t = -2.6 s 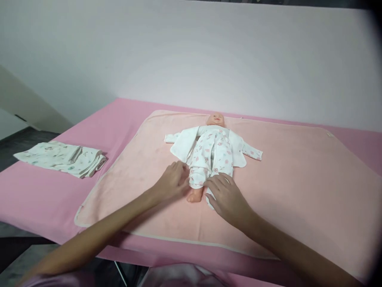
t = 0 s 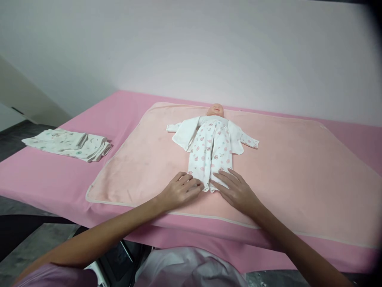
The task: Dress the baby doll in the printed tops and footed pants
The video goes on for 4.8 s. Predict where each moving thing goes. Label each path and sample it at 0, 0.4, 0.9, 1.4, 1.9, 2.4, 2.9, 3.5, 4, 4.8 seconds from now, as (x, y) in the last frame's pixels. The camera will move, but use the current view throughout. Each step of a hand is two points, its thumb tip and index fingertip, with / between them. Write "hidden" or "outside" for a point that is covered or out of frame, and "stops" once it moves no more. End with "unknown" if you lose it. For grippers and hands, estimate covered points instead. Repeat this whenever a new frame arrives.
white printed baby pants: (211, 151) (211, 153) (210, 157) (213, 155) (211, 171) (211, 171) (211, 171) (211, 171) (215, 175) (212, 174)
white printed baby top: (187, 132) (187, 132) (187, 132) (187, 132) (189, 131) (215, 123) (214, 130) (213, 133) (216, 135) (216, 135)
left hand: (195, 188)/(201, 189) (192, 195)/(192, 185) (182, 165)/(187, 160) (200, 153)/(198, 156) (185, 143)/(182, 137) (207, 138)/(208, 135) (196, 146)/(196, 143) (186, 158)/(188, 153) (206, 182)/(196, 182) (208, 149)/(205, 146)
right hand: (222, 190)/(210, 183) (206, 197)/(203, 194) (239, 166)/(233, 158) (229, 156)/(231, 161) (239, 149)/(246, 150) (223, 140)/(223, 140) (225, 151)/(226, 151) (236, 163)/(236, 160) (226, 184)/(228, 193) (227, 156)/(232, 158)

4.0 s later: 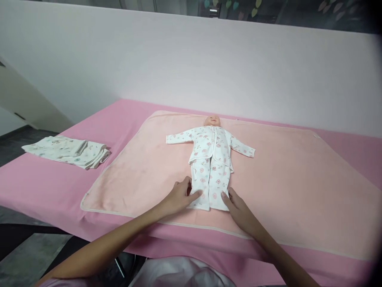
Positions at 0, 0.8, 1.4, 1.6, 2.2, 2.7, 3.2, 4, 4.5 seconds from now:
left hand: (203, 191)/(193, 191) (205, 158)/(202, 155) (212, 143)/(208, 144) (210, 142)/(207, 144) (211, 143)/(210, 145) (211, 143)/(210, 145) (214, 142)/(211, 146) (213, 143)/(209, 144) (214, 133)/(212, 135)
right hand: (222, 193)/(225, 202) (223, 165)/(228, 167) (215, 143)/(219, 147) (217, 144)/(214, 142) (218, 145)/(216, 144) (213, 143)/(216, 142) (215, 144)/(214, 144) (215, 144)/(216, 145) (218, 134)/(213, 132)

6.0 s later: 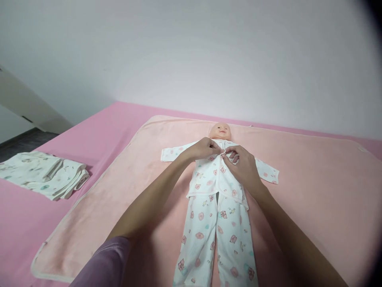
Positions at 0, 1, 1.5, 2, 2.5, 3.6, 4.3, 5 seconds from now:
left hand: (225, 152)/(215, 158) (220, 139)/(221, 142) (220, 142)/(222, 141) (222, 138)/(224, 141) (222, 143)/(222, 141) (222, 141)/(220, 137) (221, 141)/(222, 139) (221, 140)/(215, 141)
right hand: (224, 156)/(225, 153) (224, 140)/(225, 141) (223, 142)/(224, 142) (222, 141)/(224, 141) (226, 144)/(223, 140) (225, 142)/(223, 138) (224, 143)/(224, 139) (223, 144)/(226, 140)

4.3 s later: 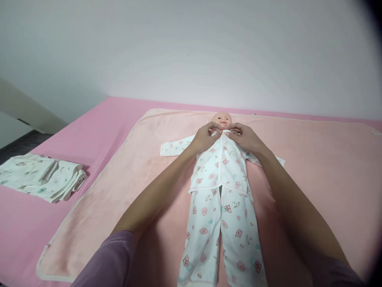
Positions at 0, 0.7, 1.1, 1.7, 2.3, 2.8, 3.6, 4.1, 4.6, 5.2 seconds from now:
left hand: (222, 133)/(222, 130) (221, 131)/(215, 132) (190, 135)/(187, 135) (163, 140)/(159, 137) (228, 163)/(218, 164) (227, 163)/(220, 162) (227, 158)/(221, 157) (223, 145)/(216, 149) (223, 143)/(217, 149) (220, 135)/(214, 139)
right hand: (225, 134)/(225, 130) (224, 135)/(227, 131) (254, 146)/(259, 139) (289, 155)/(290, 154) (228, 161)/(226, 165) (224, 160)/(228, 163) (227, 152)/(231, 149) (223, 145)/(227, 147) (229, 142)/(229, 149) (221, 135)/(225, 137)

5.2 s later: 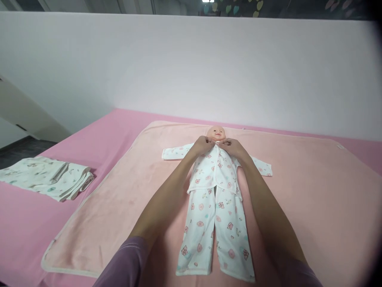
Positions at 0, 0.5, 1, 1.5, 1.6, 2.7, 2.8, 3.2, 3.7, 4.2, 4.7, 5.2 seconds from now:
white printed baby pants: (215, 225) (215, 225) (215, 225) (215, 225) (215, 225) (218, 240) (218, 243) (220, 272) outside hidden hidden hidden
white printed baby top: (215, 167) (216, 167) (216, 165) (195, 167) (188, 164) (173, 184) stops
left hand: (215, 145)/(210, 147) (216, 143)/(209, 146) (216, 170)/(214, 160) (181, 162)/(181, 167) (169, 163)/(168, 169) (207, 200)/(200, 183) (207, 209)/(200, 184) (208, 248)/(199, 204) (205, 259)/(195, 232) unknown
right hand: (215, 145)/(219, 146) (218, 143)/(221, 145) (226, 175)/(225, 164) (256, 176)/(260, 181) (268, 184)/(273, 190) (224, 199)/(231, 184) (224, 209)/(231, 185) (222, 240)/(230, 201) (232, 264)/(238, 244) unknown

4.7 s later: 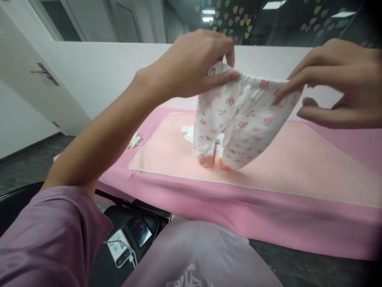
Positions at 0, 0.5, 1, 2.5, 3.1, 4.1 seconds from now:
white printed baby pants: (238, 116) (231, 139) (232, 126) (99, 155) stops
white printed baby top: (189, 133) (189, 133) (189, 133) (189, 133) (189, 133) (205, 138)
baby doll: (217, 147) (217, 147) (217, 147) (217, 147) (217, 147) (223, 135)
left hand: (243, 77)/(226, 71) (261, 93)/(237, 96) (264, 99)/(242, 97) unknown

